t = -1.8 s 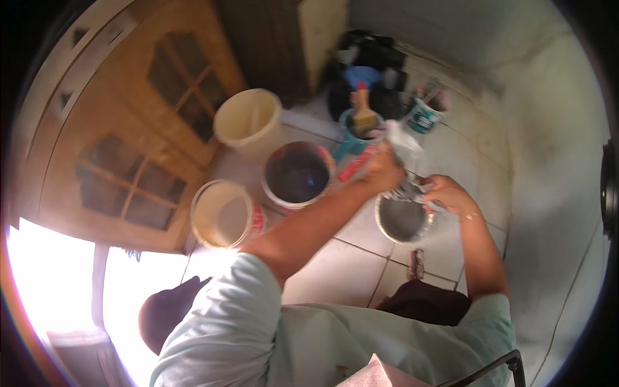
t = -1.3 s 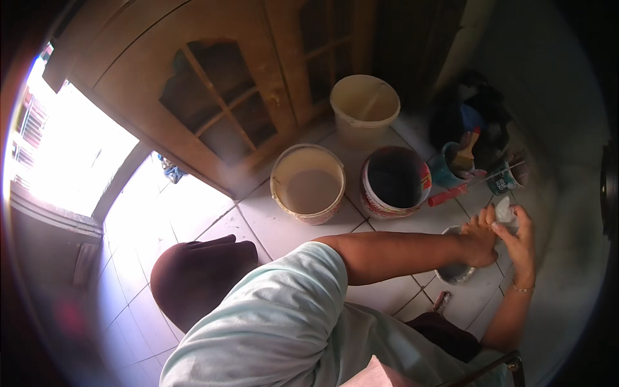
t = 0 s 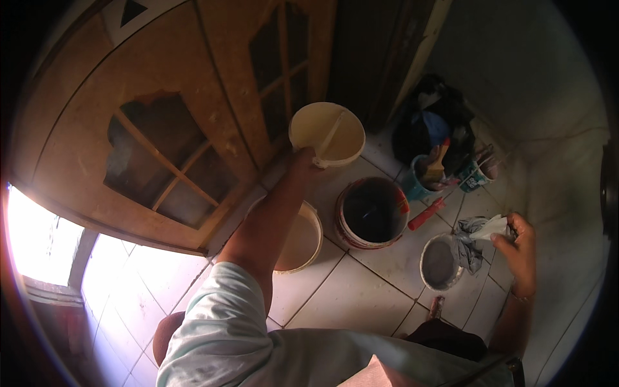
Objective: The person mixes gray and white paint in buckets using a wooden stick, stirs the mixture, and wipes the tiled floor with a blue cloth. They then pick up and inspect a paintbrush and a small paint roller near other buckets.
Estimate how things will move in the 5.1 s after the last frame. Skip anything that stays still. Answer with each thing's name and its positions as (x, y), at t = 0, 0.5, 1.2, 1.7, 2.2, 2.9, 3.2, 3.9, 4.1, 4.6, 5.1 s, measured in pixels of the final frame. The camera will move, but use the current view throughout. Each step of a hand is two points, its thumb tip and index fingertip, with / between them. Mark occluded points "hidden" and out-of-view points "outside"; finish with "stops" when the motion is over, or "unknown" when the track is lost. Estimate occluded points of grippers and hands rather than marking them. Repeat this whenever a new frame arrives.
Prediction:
crumpled gray-white plastic bag: (479, 237) (482, 237) hidden hidden (553, 203) (301, 143) (308, 121) (311, 145) stops
plain cream bucket: (327, 138) (369, 134) (427, 200) (439, 216) (401, 167) (319, 152) (321, 125) (321, 148) stops
wooden stirring stick: (331, 134) (381, 142) (452, 224) (456, 239) (419, 178) (341, 140) (339, 123) (337, 146) stops
blue patterned cloth: (135, 236) (135, 236) (135, 236) (135, 236) (135, 236) (135, 236) (135, 236) (135, 236) (135, 236) (135, 236) (137, 221)
left hand: (314, 147)/(313, 148) (323, 154)/(318, 143) (353, 216)/(368, 194) (368, 229)/(383, 201) (348, 183)/(349, 170) (289, 156)/(292, 158) (300, 135)/(299, 136) (309, 205)/(311, 184) (246, 307)/(255, 280) (144, 249)/(135, 242) (173, 238)/(165, 226)
right hand: (497, 237)/(500, 227) (503, 237)/(508, 228) (516, 239)/(523, 229) (520, 238)/(525, 229) (585, 230)/(595, 204) (373, 150)/(369, 121) (447, 193)/(449, 177) (428, 208)/(429, 192) (413, 220)/(411, 205) (372, 205)/(368, 184) (328, 205)/(337, 185)

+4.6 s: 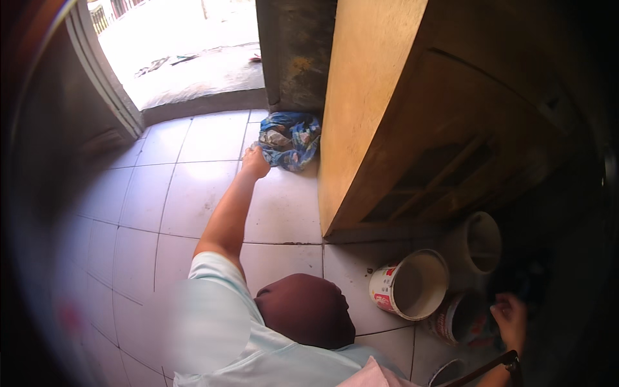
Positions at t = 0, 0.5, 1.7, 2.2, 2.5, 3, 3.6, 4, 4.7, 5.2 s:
blue patterned cloth: (288, 140) (291, 140) (390, 307) (418, 366) (407, 355) (402, 363) (355, 350) (394, 371) (369, 385) (391, 384)
left hand: (264, 163)/(259, 149) (292, 182)/(293, 165) (350, 289)/(344, 298) (333, 305)/(329, 301) (340, 301)/(333, 300) (338, 295)/(331, 295) (346, 292)/(339, 291) (344, 290)/(338, 289) (355, 318)/(348, 310) outside/(395, 383)
right hand: (493, 313)/(500, 298) (478, 293)/(487, 283) (370, 326)/(385, 297) (414, 363)/(425, 358) (392, 343)/(415, 342) (385, 361)/(409, 351) (324, 356)/(336, 336) (380, 368)/(405, 362) outside outside

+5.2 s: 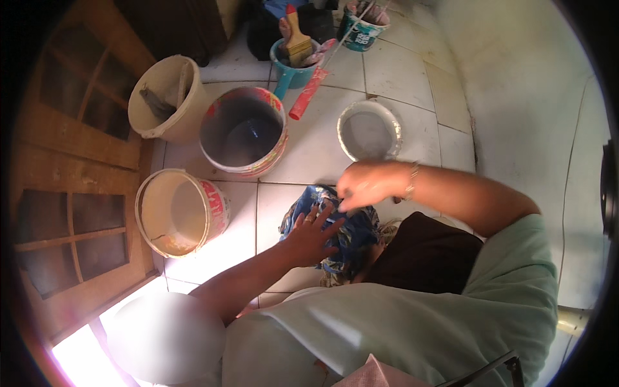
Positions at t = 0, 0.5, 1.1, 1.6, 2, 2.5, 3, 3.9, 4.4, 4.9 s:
blue patterned cloth: (331, 228) (314, 238) (308, 238) stops
paint-coated blue bowl: (369, 133) (369, 133) (368, 138) (361, 145) (369, 128) (363, 136) (368, 143) (360, 156) stops
red-rimmed bucket of gray paint: (244, 131) (244, 131) (244, 131) (244, 131) (244, 131) (244, 131) (244, 131) (233, 169) hidden hidden
left hand: (329, 249)/(333, 222) (305, 257)/(299, 245) (313, 213)/(300, 202) (303, 220)/(293, 213) (302, 220)/(293, 214) (309, 252)/(303, 230) (261, 272)/(250, 243) (211, 301)/(205, 268) (212, 295)/(208, 259) (212, 292)/(208, 256)
right hand: (349, 216)/(356, 200) (411, 129)/(413, 134) (392, 149)/(393, 150) (388, 155)/(386, 155) (400, 140)/(397, 141) (395, 146)/(392, 146) (384, 136)/(391, 138) (314, 116)/(315, 123) unknown

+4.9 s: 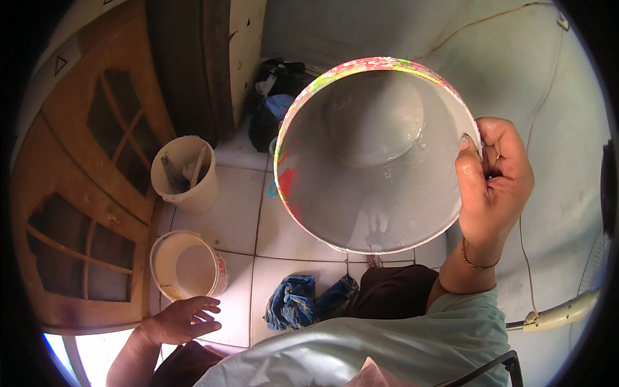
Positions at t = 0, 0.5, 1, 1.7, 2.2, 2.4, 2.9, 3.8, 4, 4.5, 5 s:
paint-coated blue bowl: (336, 231) (336, 231) (336, 231) (336, 231) (336, 231) (336, 231) (336, 231) (343, 225) (345, 224) (361, 202) (350, 193)
red-rimmed bucket of gray paint: (377, 156) (381, 161) (269, 219) (261, 236) stops
left hand: (221, 328)/(216, 304) (214, 325)/(211, 301) (171, 310)/(168, 283) (174, 309)/(170, 285) (174, 305)/(169, 306) (170, 287)/(173, 291) (165, 302)/(160, 299) (201, 310)/(193, 295) (226, 298)/(218, 288) (257, 267)/(246, 280) (255, 275)/(247, 282)
right hand: (466, 144)/(471, 136) (453, 142)/(464, 132) (315, 189)/(318, 189) (294, 231)/(301, 231) (360, 173)/(362, 180) (365, 172)/(364, 175) (387, 152)/(383, 150) (366, 231)/(365, 235) (368, 233)/(366, 234) (387, 211)/(385, 209) (386, 194)/(385, 195)

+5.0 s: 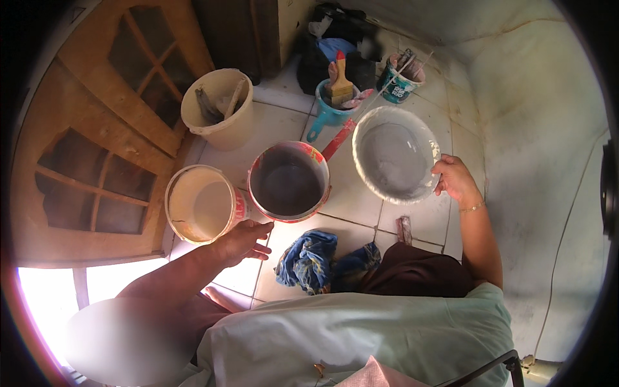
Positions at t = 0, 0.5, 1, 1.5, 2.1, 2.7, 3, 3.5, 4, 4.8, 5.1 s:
paint-coated blue bowl: (397, 155) (374, 152) (390, 156) (397, 149) (366, 136) (331, 126) (319, 125) (308, 146) (326, 131) (331, 148) (329, 153)
red-rimmed bucket of gray paint: (288, 181) (288, 181) (288, 181) (293, 189) (313, 203) (306, 186) (303, 181) (299, 181) (296, 182) (299, 192) (302, 195)
left hand: (273, 224)/(265, 229) (269, 224)/(263, 226) (275, 201)/(271, 205) (272, 210)/(273, 206) (293, 219)/(289, 215) (282, 198)/(281, 196) (281, 192)/(278, 189) (278, 195)/(272, 188) (279, 201)/(275, 196) (280, 196)/(278, 199) (283, 195)/(281, 202)
right hand: (435, 166)/(435, 167) (422, 156)/(419, 156) (434, 163)/(430, 163) (443, 160)/(436, 157) (425, 148)/(415, 137) (414, 149)/(416, 115) (405, 154)/(415, 112) (377, 162)/(374, 126) (383, 142)/(378, 118) (387, 159)/(380, 130) (383, 157)/(376, 130)

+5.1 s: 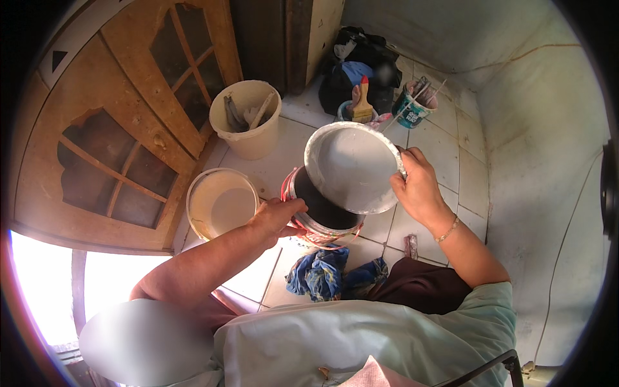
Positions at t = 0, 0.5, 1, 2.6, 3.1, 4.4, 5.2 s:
wooden stirring stick: (261, 111) (261, 111) (261, 111) (261, 111) (259, 124) (321, 172) hidden
paint-coated blue bowl: (355, 167) (360, 170) (364, 180) (378, 204) stops
red-rimmed bucket of gray paint: (323, 206) (322, 208) (327, 207) (312, 190) stops
left hand: (305, 205)/(302, 211) (306, 199)/(301, 207) (316, 199)/(307, 206) (300, 228)/(295, 233) (227, 138)/(226, 143) (278, 189)/(268, 161) (298, 217)/(278, 159)
right hand: (401, 175)/(395, 150) (406, 179)/(401, 153) (408, 186)/(404, 161) (419, 173)/(420, 171) (265, 109)/(265, 107) (353, 167)/(348, 158) (327, 191)/(330, 192)

